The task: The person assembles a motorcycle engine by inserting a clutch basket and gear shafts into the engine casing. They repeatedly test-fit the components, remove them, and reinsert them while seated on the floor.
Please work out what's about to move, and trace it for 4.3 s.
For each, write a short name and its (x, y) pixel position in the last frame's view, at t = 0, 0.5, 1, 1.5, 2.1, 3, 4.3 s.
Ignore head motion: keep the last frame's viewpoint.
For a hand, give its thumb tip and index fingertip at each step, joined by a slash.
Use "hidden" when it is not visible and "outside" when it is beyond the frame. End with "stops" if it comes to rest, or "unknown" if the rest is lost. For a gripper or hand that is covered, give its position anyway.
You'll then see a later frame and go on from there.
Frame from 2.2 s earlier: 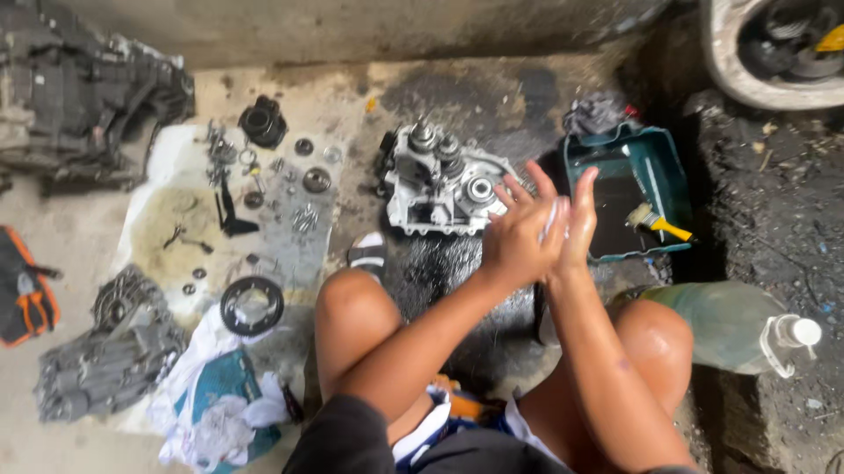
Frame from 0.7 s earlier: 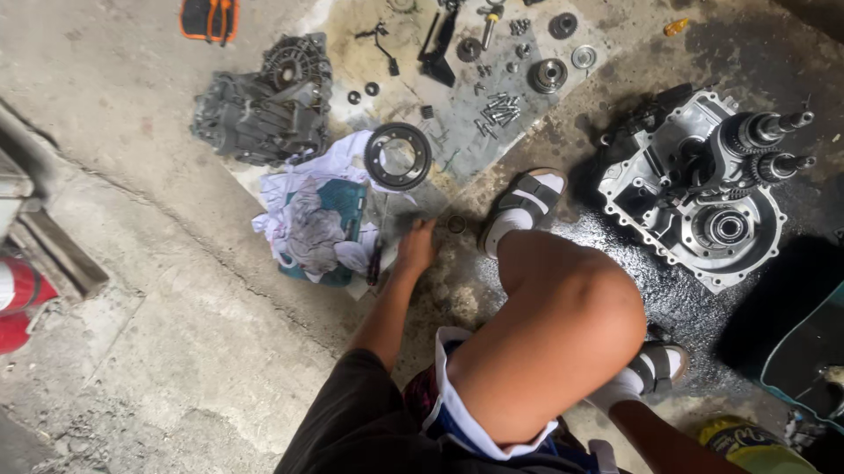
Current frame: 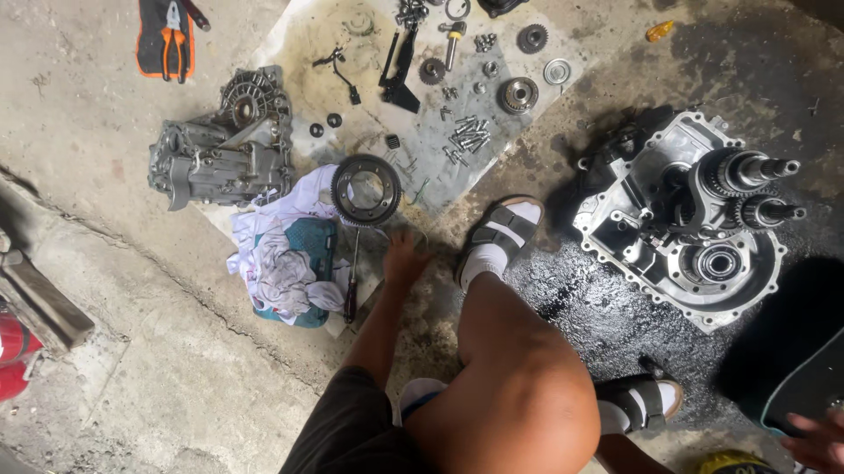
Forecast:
large dark ring gear: (365, 190) (365, 190) (367, 190) (327, 163) outside (700, 314) (674, 339)
pair of meshed gear shafts with shift fork: (733, 192) (733, 192) (733, 192) (733, 192) (713, 204) (688, 218) (745, 216)
small thin metal ring: (417, 241) (416, 210) stops
left hand: (433, 250)/(413, 225) (439, 214)/(416, 189) (400, 213)/(383, 189) (306, 122)/(317, 154) (605, 330)/outside (710, 253)/(705, 208) (696, 246)/(704, 236)
right hand: (804, 414)/(804, 390) outside (628, 406)/(630, 393) (681, 382)/(683, 372) outside (709, 312)/(698, 321) (671, 348)/(665, 344)

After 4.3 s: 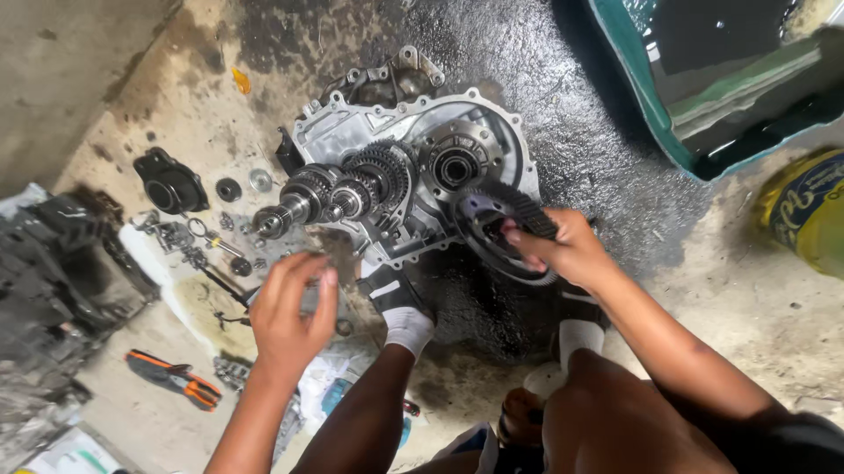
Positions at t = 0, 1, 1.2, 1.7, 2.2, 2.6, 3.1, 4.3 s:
large dark ring gear: (505, 232) (507, 172) (510, 176) (515, 169) (495, 173) stops
pair of meshed gear shafts with shift fork: (336, 192) (336, 192) (336, 192) (336, 192) (336, 192) (341, 187) (334, 193) (358, 190)
left hand: (333, 269)/(325, 261) (386, 274)/(383, 266) (384, 274)/(381, 266) (385, 273)/(381, 264) (379, 264)/(378, 256) (362, 201)/(342, 172) (379, 217)/(327, 151) (390, 213)/(347, 151)
right hand: (513, 239)/(510, 240) (557, 157)/(538, 164) (552, 160)/(551, 170) (538, 157)/(598, 144) (517, 163)/(567, 117) (405, 205)/(369, 131) (409, 213)/(368, 145) (403, 214)/(367, 157)

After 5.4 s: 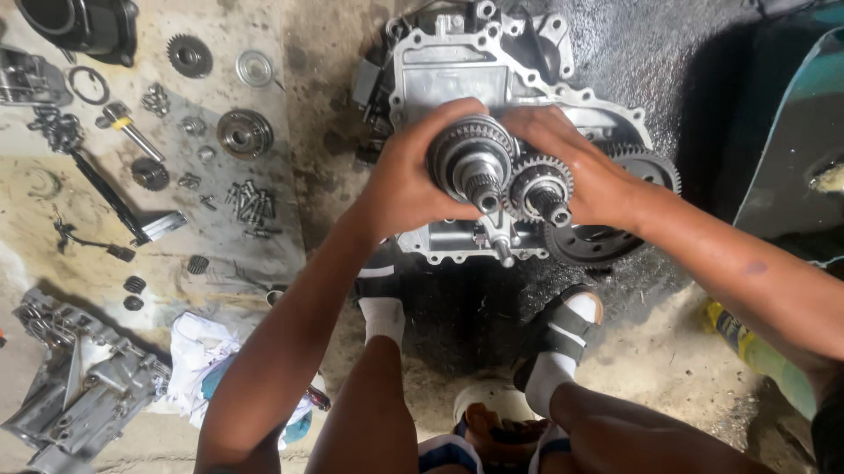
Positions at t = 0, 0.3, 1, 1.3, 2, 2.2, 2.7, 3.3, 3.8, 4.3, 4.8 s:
large dark ring gear: (609, 207) (609, 207) (609, 207) (609, 207) (609, 207) (609, 207) (601, 198) (550, 322) (204, 358) (236, 359) (244, 363)
pair of meshed gear shafts with shift fork: (501, 174) (499, 174) (492, 170) (465, 161) (477, 167) (481, 164) (488, 148) stops
left hand: (489, 214)/(483, 108) (493, 210)/(483, 104) (442, 231)/(472, 233) (440, 225)/(466, 219) (449, 222)/(473, 215) (461, 221)/(478, 215) (547, 228)/(531, 228) (468, 339)/(475, 313) (151, 367)/(185, 366) (216, 367)/(182, 362) (209, 283)/(203, 278)
right hand: (505, 209)/(491, 122) (512, 216)/(493, 132) (492, 211)/(486, 120) (491, 206)/(484, 111) (482, 212)/(480, 113) (508, 208)/(506, 109) (625, 182)/(670, 166) (554, 323)/(598, 244) (616, 290)/(610, 253) (576, 308)/(571, 273) (558, 208)/(557, 163)

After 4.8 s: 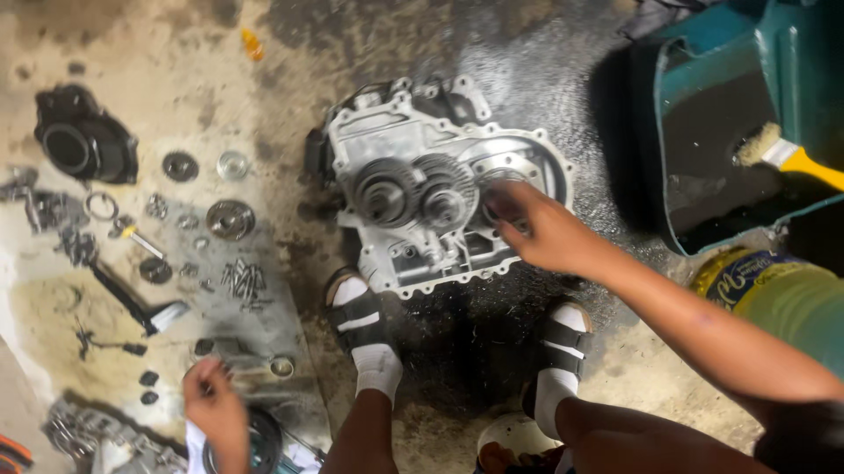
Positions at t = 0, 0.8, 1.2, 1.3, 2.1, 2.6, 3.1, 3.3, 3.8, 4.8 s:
pair of meshed gear shafts with shift fork: (413, 196) (434, 201) (414, 202) (417, 200) (441, 201) (435, 206) (433, 209) (430, 207) (457, 200) (442, 205)
left hand: (210, 362)/(205, 358) (440, 266)/(441, 183) (416, 246)/(420, 191) (412, 242)/(417, 190) (411, 254)/(422, 187) (407, 254)/(422, 188) (411, 254)/(422, 189) (408, 250)/(419, 185) (472, 224)/(436, 198) (449, 210)/(430, 198)
right hand: (495, 232)/(486, 195) (413, 248)/(451, 182) (392, 248)/(435, 195) (395, 244)/(434, 198) (411, 279)/(420, 256) (406, 275)/(419, 286) (400, 277)/(412, 284) (394, 276)/(408, 281) (397, 278)/(407, 280) (393, 280)/(405, 288)

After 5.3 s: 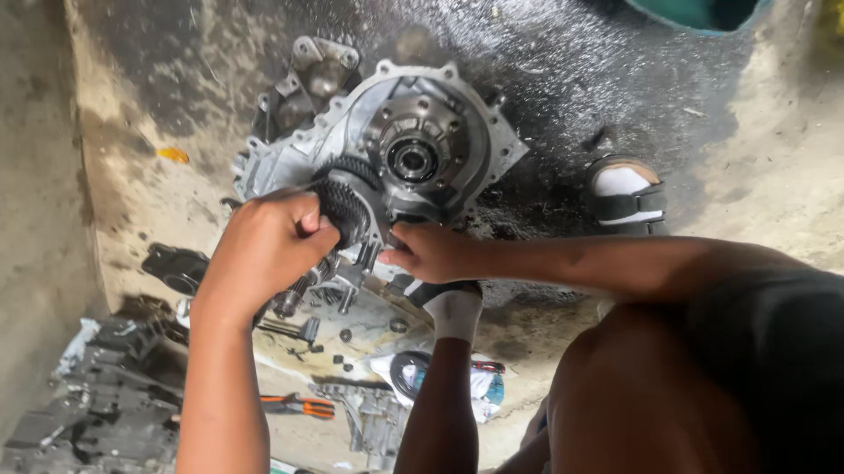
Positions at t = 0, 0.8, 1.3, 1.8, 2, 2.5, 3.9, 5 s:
pair of meshed gear shafts with shift fork: (336, 221) (336, 220) (336, 228) (300, 228) stops
left hand: (328, 231)/(303, 230) (330, 230)/(309, 229) (328, 215)/(299, 229) (257, 391)/(246, 381) (391, 381)/(386, 374) (456, 350)/(454, 341) (396, 327)/(402, 330) (398, 327)/(403, 332)
right hand: (382, 262)/(407, 251) (386, 261)/(407, 248) (389, 257)/(411, 248) (552, 165)/(549, 149) (653, 98)/(673, 70) (578, 274)/(579, 251) (618, 212)/(625, 198) (617, 210)/(628, 203)

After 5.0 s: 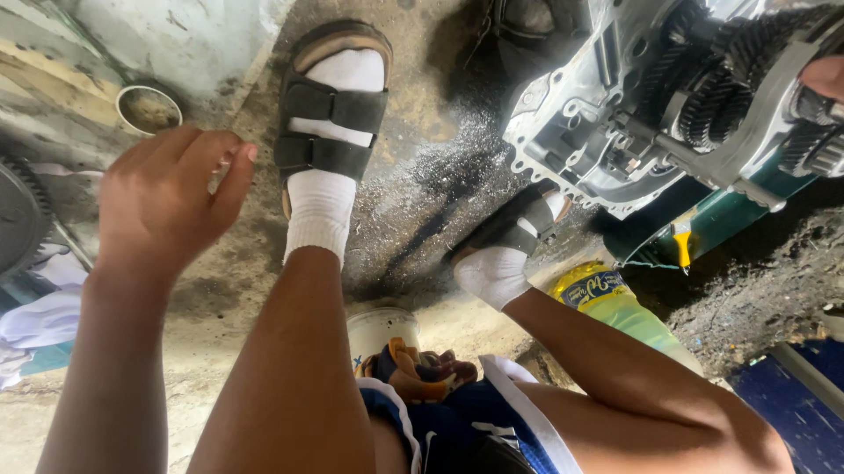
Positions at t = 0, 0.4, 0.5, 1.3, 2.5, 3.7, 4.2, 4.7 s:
pair of meshed gear shafts with shift fork: (754, 92) (757, 93) (762, 93) (798, 96) hidden hidden (758, 84) (732, 87)
left hand: (244, 144)/(227, 156) (244, 142)/(227, 153) (244, 146)/(226, 155) (269, 133)/(248, 139) (251, 169)/(240, 176) (248, 162)/(235, 167) (492, 108)/(498, 29) (672, 111)/(683, 72)

